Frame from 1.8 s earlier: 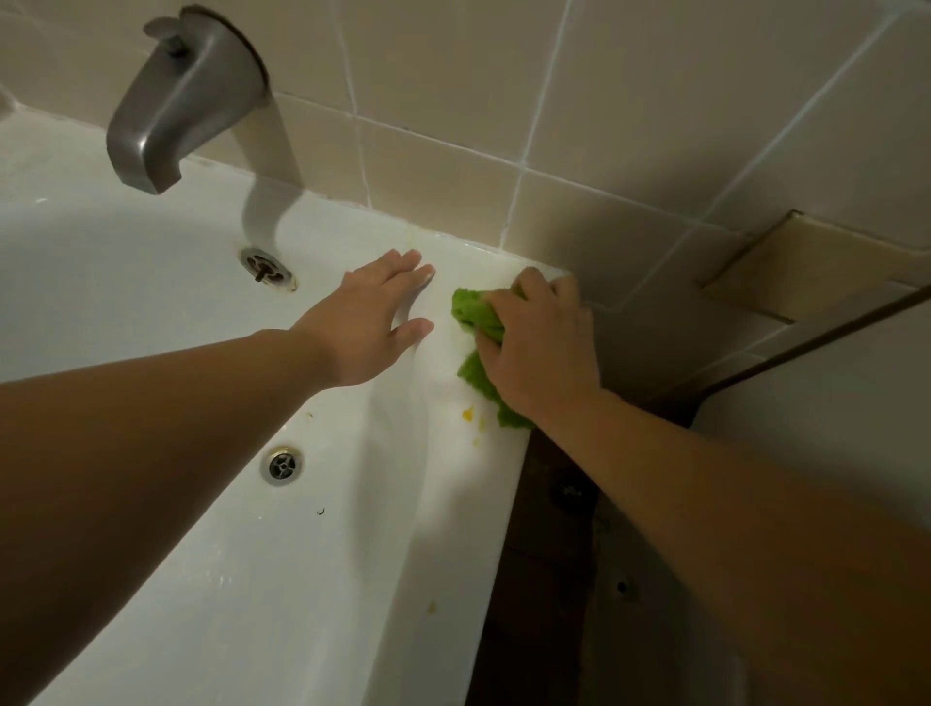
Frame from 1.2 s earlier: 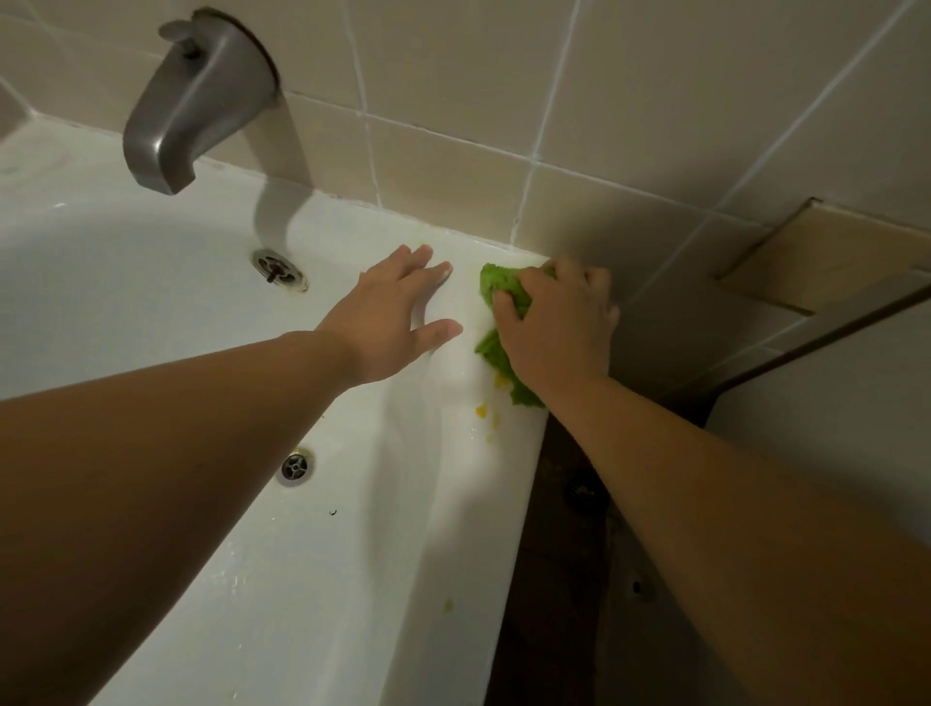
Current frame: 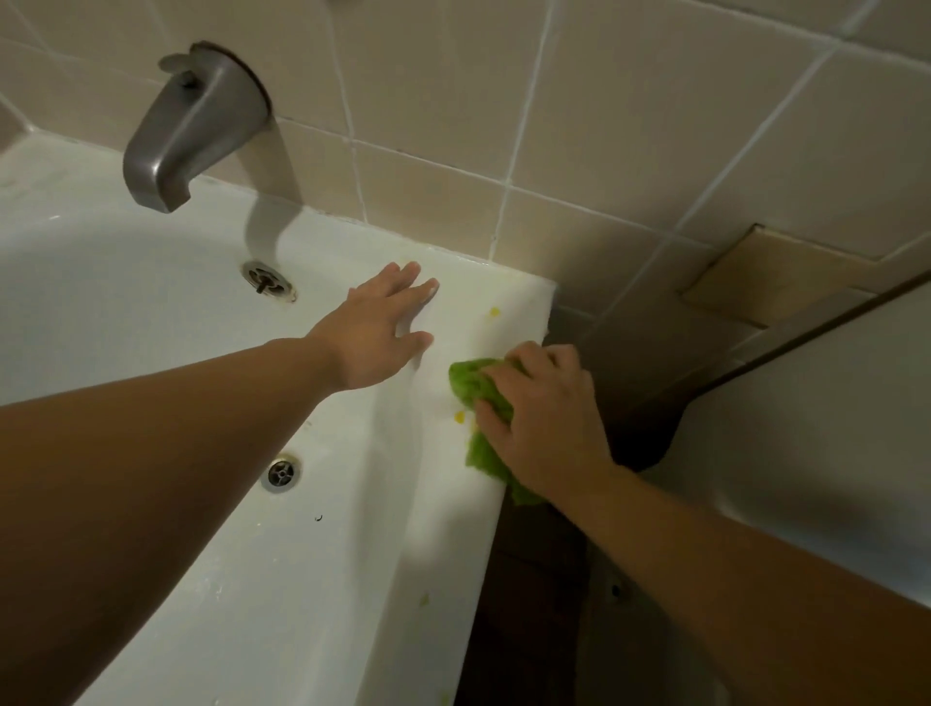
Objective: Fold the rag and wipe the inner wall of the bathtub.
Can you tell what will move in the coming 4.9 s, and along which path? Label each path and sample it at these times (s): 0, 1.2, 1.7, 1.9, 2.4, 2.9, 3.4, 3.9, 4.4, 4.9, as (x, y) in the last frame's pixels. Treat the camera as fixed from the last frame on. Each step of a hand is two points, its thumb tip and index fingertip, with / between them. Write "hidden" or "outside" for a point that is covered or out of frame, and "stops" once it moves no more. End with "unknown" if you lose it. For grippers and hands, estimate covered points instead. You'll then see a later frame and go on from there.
green rag: (487, 422) (507, 358) (496, 345) (503, 371) (500, 335) (494, 389) (503, 375) (500, 331) (479, 412) (498, 489)
left hand: (428, 329)/(431, 276) (436, 335)/(435, 277) (441, 334)/(441, 275) (443, 332)/(441, 274) (443, 333)/(445, 276) (443, 333)/(449, 276) (441, 334)/(449, 276) (440, 332)/(446, 276) (427, 345)/(429, 295) (452, 480)/(427, 428)
right hand: (482, 401)/(495, 387) (506, 316)/(517, 309) (497, 303)/(511, 313) (504, 327)/(515, 322) (500, 292)/(513, 297) (488, 346)/(504, 346) (503, 330)/(516, 326) (501, 289)/(514, 294) (473, 369)/(486, 364) (490, 464)/(497, 451)

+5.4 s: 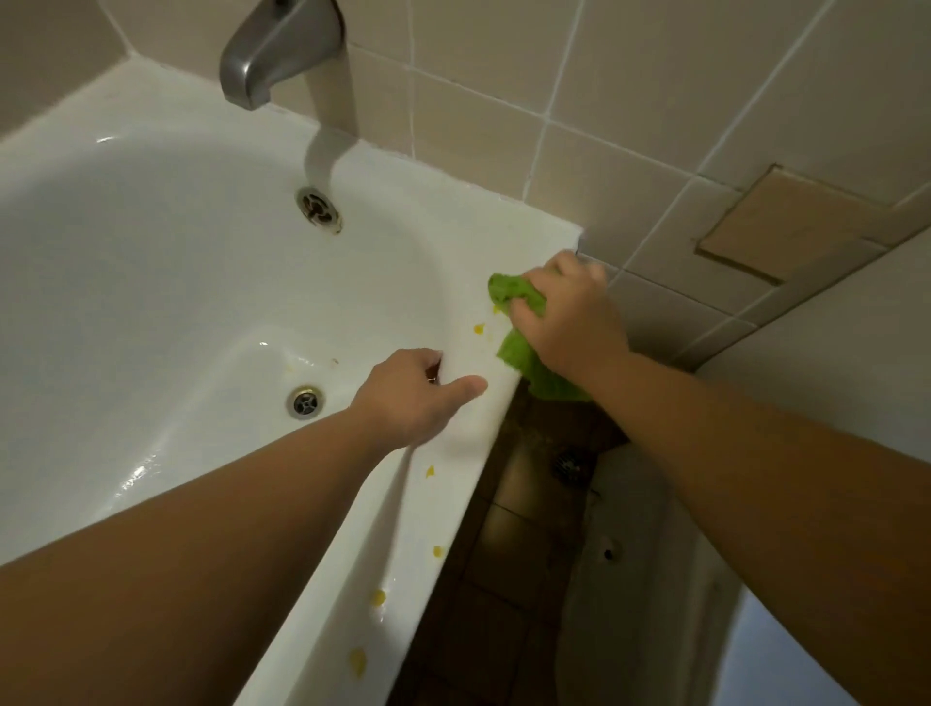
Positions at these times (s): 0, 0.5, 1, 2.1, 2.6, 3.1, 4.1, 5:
green rag: (525, 336) (498, 359) (520, 343) (546, 338) (512, 297) (492, 379) (425, 526) (423, 502)
left hand: (486, 376)/(458, 389) (479, 413)/(464, 402) (470, 418)/(468, 399) (465, 426)/(462, 412) (470, 425)/(463, 410) (382, 502)/(394, 510) outside outside
right hand: (518, 293)/(528, 299) (489, 315)/(503, 320) (503, 300)/(510, 299) (531, 294)/(548, 293) (501, 253)/(516, 250) (467, 338)/(484, 330) (404, 502)/(414, 470) (404, 466)/(425, 436)

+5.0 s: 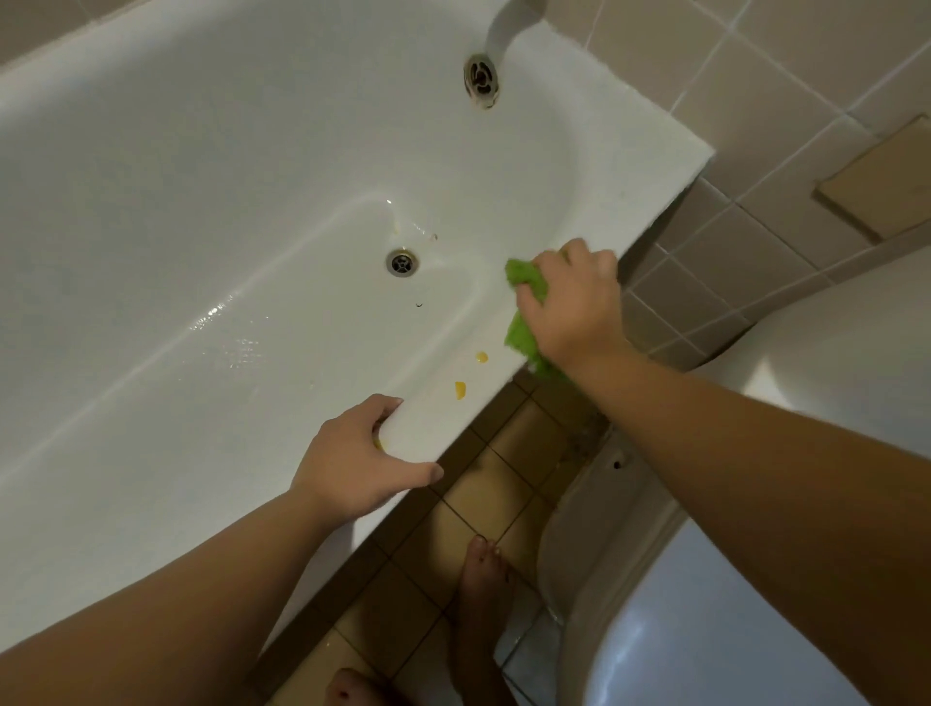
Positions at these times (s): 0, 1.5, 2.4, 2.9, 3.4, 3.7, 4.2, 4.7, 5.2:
green rag: (525, 314) (506, 342) (526, 316) (530, 319) (537, 335) (554, 310) (543, 338) (541, 351) (429, 433)
left hand: (438, 471)/(409, 412) (428, 478)/(400, 421) (404, 507)/(379, 448) (405, 505)/(383, 450) (435, 477)/(410, 421) (468, 441)/(432, 387) (491, 397)/(444, 342) (501, 389)/(458, 338) (390, 527)/(355, 477)
right hand: (524, 279)/(541, 267) (503, 297)/(523, 282) (528, 289)/(540, 272) (540, 278)/(551, 267) (548, 289)/(561, 281) (569, 259)/(582, 253) (552, 298)/(561, 287) (547, 313)/(553, 300) (420, 383)/(435, 371)

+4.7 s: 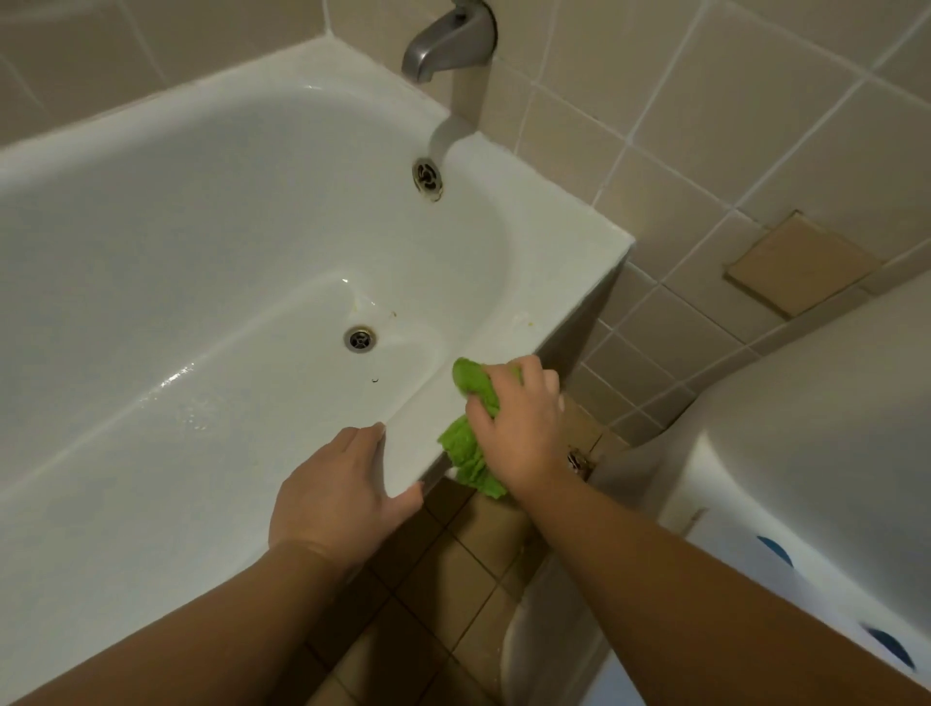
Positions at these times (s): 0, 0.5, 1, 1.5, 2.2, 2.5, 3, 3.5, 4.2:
green rag: (471, 429) (344, 523) (320, 541) (288, 584) (337, 542) (294, 586) (361, 507) (230, 645) (177, 704)
left hand: (424, 471)/(384, 417) (287, 641)/(260, 577) outside/(212, 629) outside/(190, 617) outside/(186, 641) outside/(185, 634) outside/(162, 656) outside outside
right hand: (475, 391)/(483, 377) (334, 467)/(355, 453) (282, 490)/(319, 472) (284, 568)/(310, 546) (317, 538)/(343, 507) (282, 584)/(305, 548) (335, 484)/(359, 462) (208, 575)/(232, 572) (144, 646)/(178, 614)

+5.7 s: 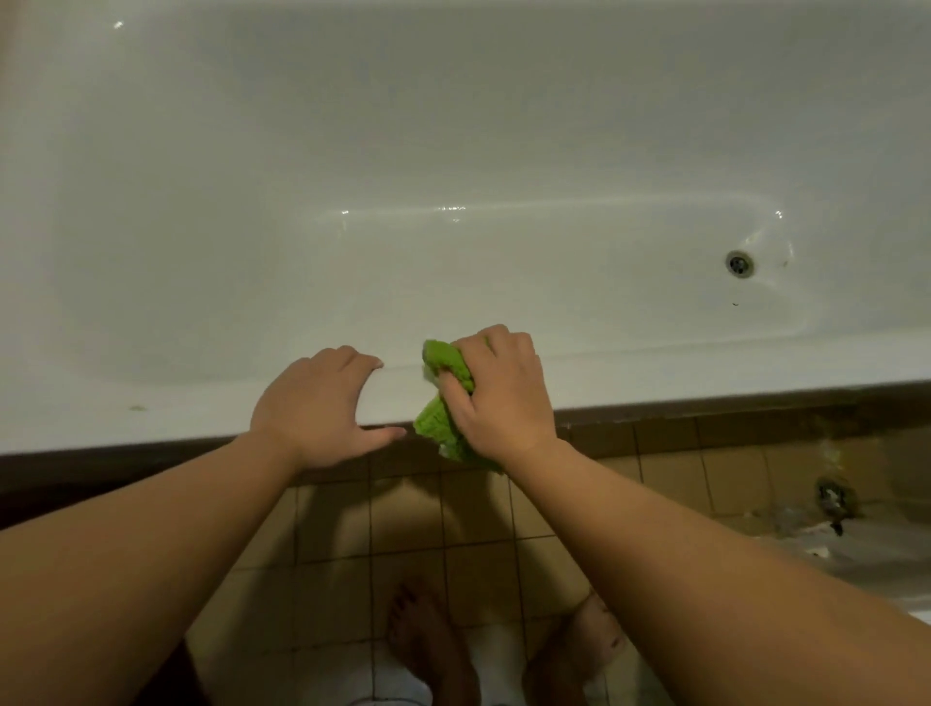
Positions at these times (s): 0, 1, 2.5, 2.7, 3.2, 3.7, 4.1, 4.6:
green rag: (444, 397) (477, 398) (529, 386) (473, 382) (474, 381) (338, 396) (322, 398) (230, 412)
left hand: (410, 429)/(379, 368) (402, 424)/(377, 361) (336, 381)/(324, 367) (337, 379)/(327, 369) (316, 383)/(310, 372) (274, 391)/(278, 374) (231, 411)/(228, 367) (129, 435)/(110, 365)
right hand: (444, 374)/(455, 362) (480, 402)/(490, 381) (524, 384)/(539, 369) (475, 381)/(494, 369) (479, 370)/(499, 359) (342, 399)/(363, 376) (318, 408)/(341, 379) (232, 447)/(241, 402)

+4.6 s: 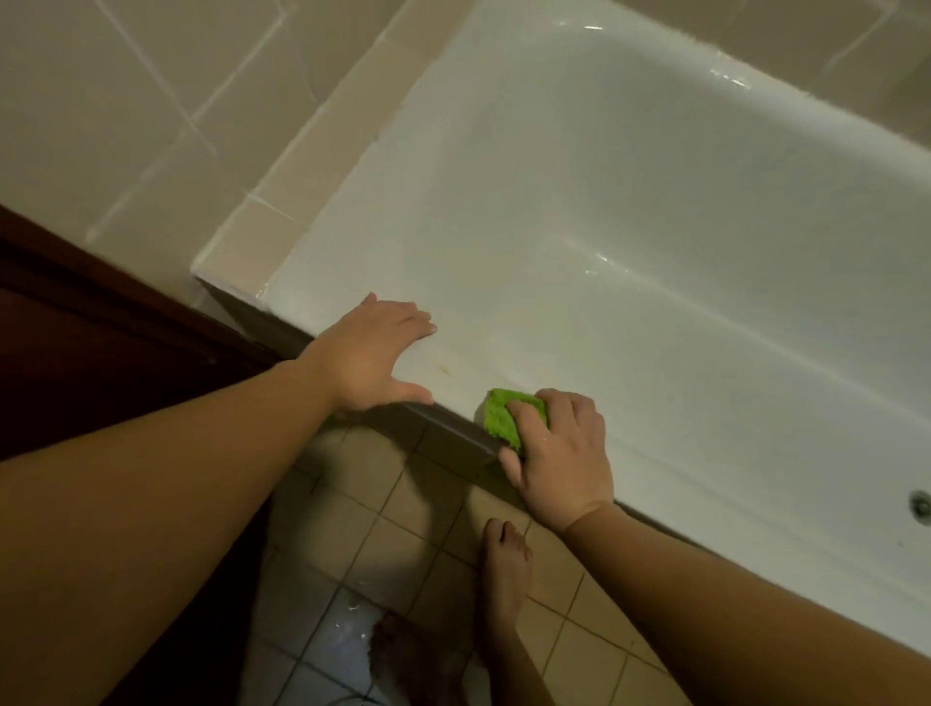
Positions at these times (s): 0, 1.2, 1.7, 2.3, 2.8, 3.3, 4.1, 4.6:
green rag: (511, 416) (353, 350) (315, 295) (292, 260) (312, 215) (385, 124) (429, 250) (469, 310)
left hand: (437, 392)/(435, 319) (316, 338)/(262, 268) (284, 326)/(249, 264) (286, 315)/(250, 257) (315, 297)/(262, 222) (353, 250)/(289, 187) (385, 209)/(365, 157) (413, 192)/(399, 130)
right hand: (504, 449)/(519, 411) (342, 330)/(349, 303) (292, 259)/(307, 224) (296, 300)/(287, 260) (316, 237)/(302, 202) (380, 135)/(374, 104) (426, 234)/(450, 224) (468, 293)/(486, 291)

